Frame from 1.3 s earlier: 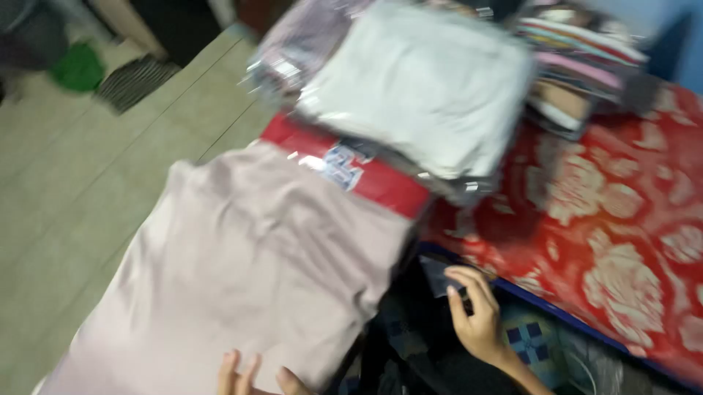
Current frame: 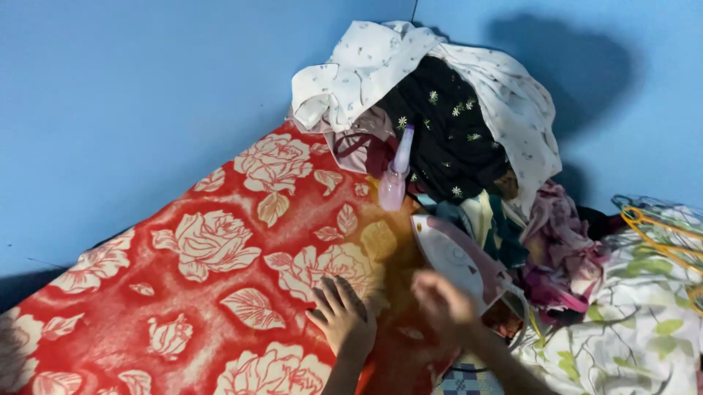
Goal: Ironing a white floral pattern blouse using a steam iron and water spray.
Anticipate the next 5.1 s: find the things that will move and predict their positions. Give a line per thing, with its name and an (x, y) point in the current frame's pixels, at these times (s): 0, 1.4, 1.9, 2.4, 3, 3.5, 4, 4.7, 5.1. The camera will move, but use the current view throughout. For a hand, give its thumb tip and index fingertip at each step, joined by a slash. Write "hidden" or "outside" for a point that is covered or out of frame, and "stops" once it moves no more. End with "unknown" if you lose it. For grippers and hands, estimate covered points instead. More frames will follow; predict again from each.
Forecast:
white floral blouse: (423, 60) hidden (392, 164) (198, 285) (222, 366) outside outside outside outside
purple spray bottle: (395, 176) (395, 176) (395, 176) (395, 176) (394, 239) (365, 312) stops
left hand: (365, 301)/(334, 278) (345, 246)/(318, 240) (247, 284)/(251, 256) outside outside outside outside outside outside

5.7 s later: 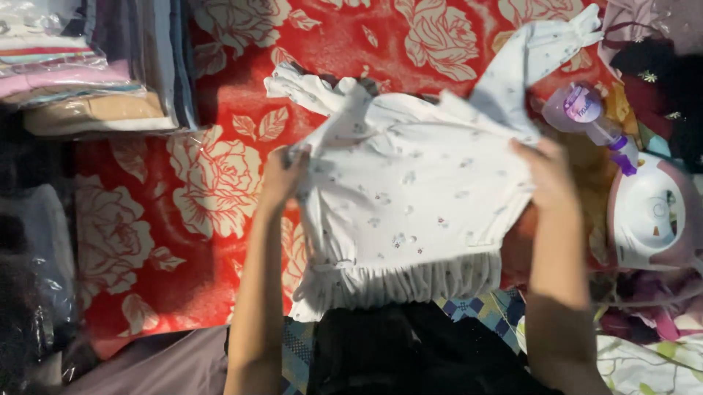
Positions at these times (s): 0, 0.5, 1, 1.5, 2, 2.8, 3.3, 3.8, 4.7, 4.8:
white floral blouse: (406, 203) (361, 177) (346, 176) (346, 183) (342, 181) (338, 172) (349, 172) (360, 171) (349, 170) (350, 171)
left hand: (305, 149)/(300, 152) (293, 117)/(254, 96) (413, 194)/(405, 170) (407, 190)/(397, 174) (405, 196)/(398, 182) (399, 191)/(390, 169) (337, 197)/(328, 187) (252, 172)/(254, 177) (274, 173)/(238, 161) (285, 204)/(257, 198)
right hand: (513, 146)/(510, 137) (464, 94)/(458, 82) (448, 168)/(448, 167) (493, 101)/(492, 90) (656, 1)/(657, 6) (437, 163)/(441, 159) unknown

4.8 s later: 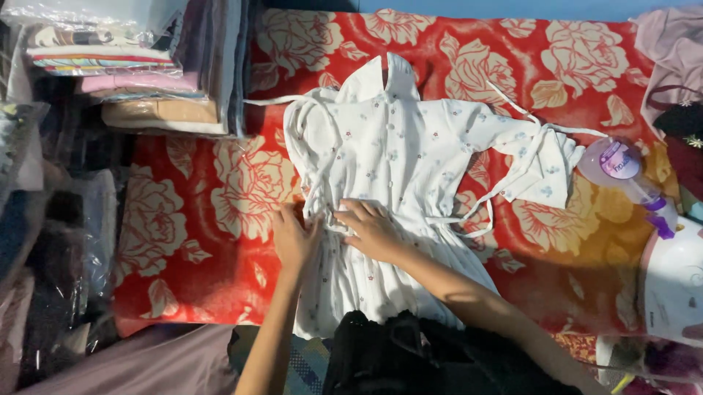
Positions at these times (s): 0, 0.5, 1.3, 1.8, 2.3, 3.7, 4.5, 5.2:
white floral blouse: (384, 192) (385, 198) (387, 199) (388, 206) (383, 215) (414, 233) (415, 233) (425, 236)
left hand: (320, 213)/(295, 203) (303, 189)/(308, 191) (328, 199)/(321, 197) (298, 155)/(290, 157) (118, 230)/(130, 228) (317, 178)/(299, 172) (339, 192)/(310, 165) (386, 223)/(368, 211)
right hand: (348, 240)/(338, 214) (328, 215)/(323, 199) (350, 184)/(348, 172) (315, 213)/(321, 184) (557, 147)/(556, 147) (492, 190)/(529, 180) (491, 197)/(513, 182) (423, 180)/(428, 167)

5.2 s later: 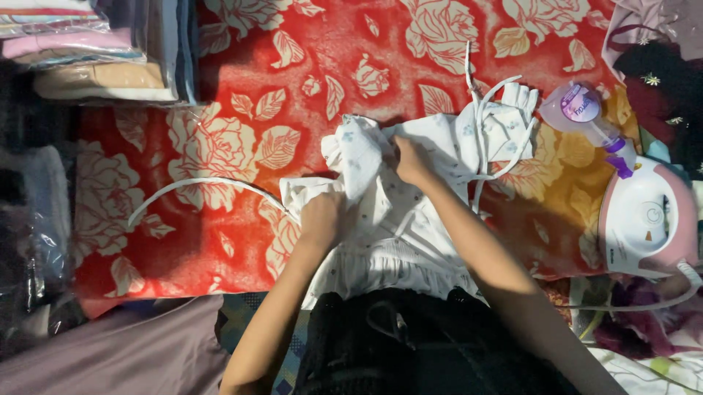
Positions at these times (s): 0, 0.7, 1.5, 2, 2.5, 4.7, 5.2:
white floral blouse: (395, 214) (397, 216) (382, 218) (389, 219) (400, 204) hidden (339, 154)
left hand: (353, 206)/(333, 193) (398, 196)/(389, 171) (402, 178)/(396, 168) (400, 185)/(394, 177) (405, 155)/(414, 147) unknown
right hand: (390, 154)/(395, 139) (438, 151)/(443, 131) (418, 208)/(411, 194) (422, 215)/(422, 210) (427, 152)/(430, 150) unknown

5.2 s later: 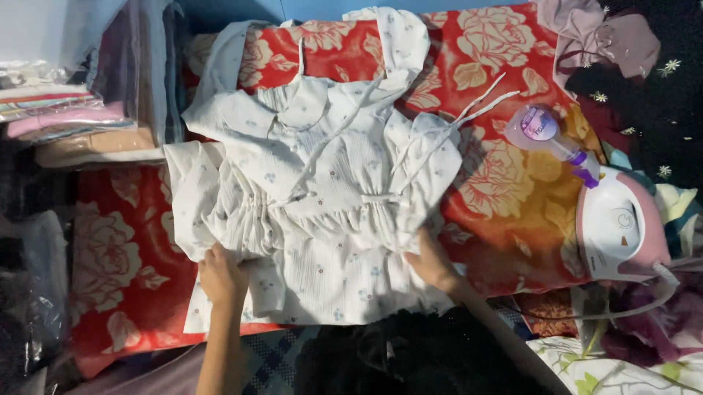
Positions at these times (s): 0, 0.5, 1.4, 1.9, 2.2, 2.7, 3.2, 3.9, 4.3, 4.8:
white floral blouse: (324, 197) (247, 185) (229, 185) (215, 195) (196, 201) (202, 190) (236, 183) (224, 196) (220, 196) (224, 182)
left hand: (243, 263)/(214, 249) (150, 227)/(106, 202) (387, 216)/(363, 164) (264, 241)/(264, 239) (288, 199)/(287, 187) (272, 156)/(265, 151) (251, 131)/(239, 126) (326, 217)/(304, 181) (312, 171)/(306, 148) (294, 138)/(290, 124)
right hand: (402, 254)/(419, 223) (332, 255)/(328, 221) (369, 114)/(359, 90) (373, 195)/(372, 189) (379, 130)/(395, 120) (511, 194)/(546, 189) (543, 201)/(561, 194) (536, 210)/(567, 208) (511, 203)/(524, 209) (523, 166)/(536, 177)

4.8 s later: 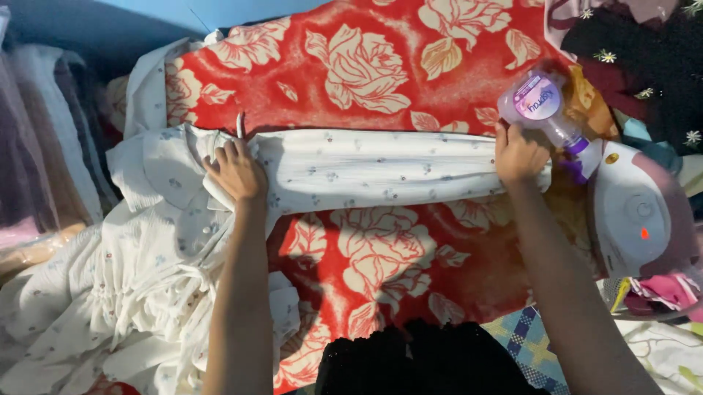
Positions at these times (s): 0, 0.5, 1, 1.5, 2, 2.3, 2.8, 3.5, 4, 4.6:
white floral blouse: (176, 236) (177, 239) (161, 237) (166, 259) (181, 237) (174, 243) (180, 234) stops
purple spray bottle: (545, 114) (545, 114) (545, 114) (545, 114) (545, 114) (545, 114) (545, 114) (531, 90) (508, 117) (421, 256)
left hand: (246, 152)/(237, 137) (320, 266)/(292, 251) (233, 273)/(211, 274) (289, 239)/(271, 216) (294, 200)/(277, 166) (284, 167)/(284, 138) (326, 173)/(306, 143) (344, 169)/(311, 143) (398, 218)/(382, 189) (400, 251)/(369, 232)
right hand: (497, 125)/(512, 134) (374, 214)/(376, 183) (331, 199)/(328, 152) (447, 144)/(477, 119) (503, 165)/(545, 145) (444, 166)/(462, 134) (391, 174)/(404, 140) (528, 127)/(544, 95) (518, 111)/(509, 90) (434, 186)/(456, 162)

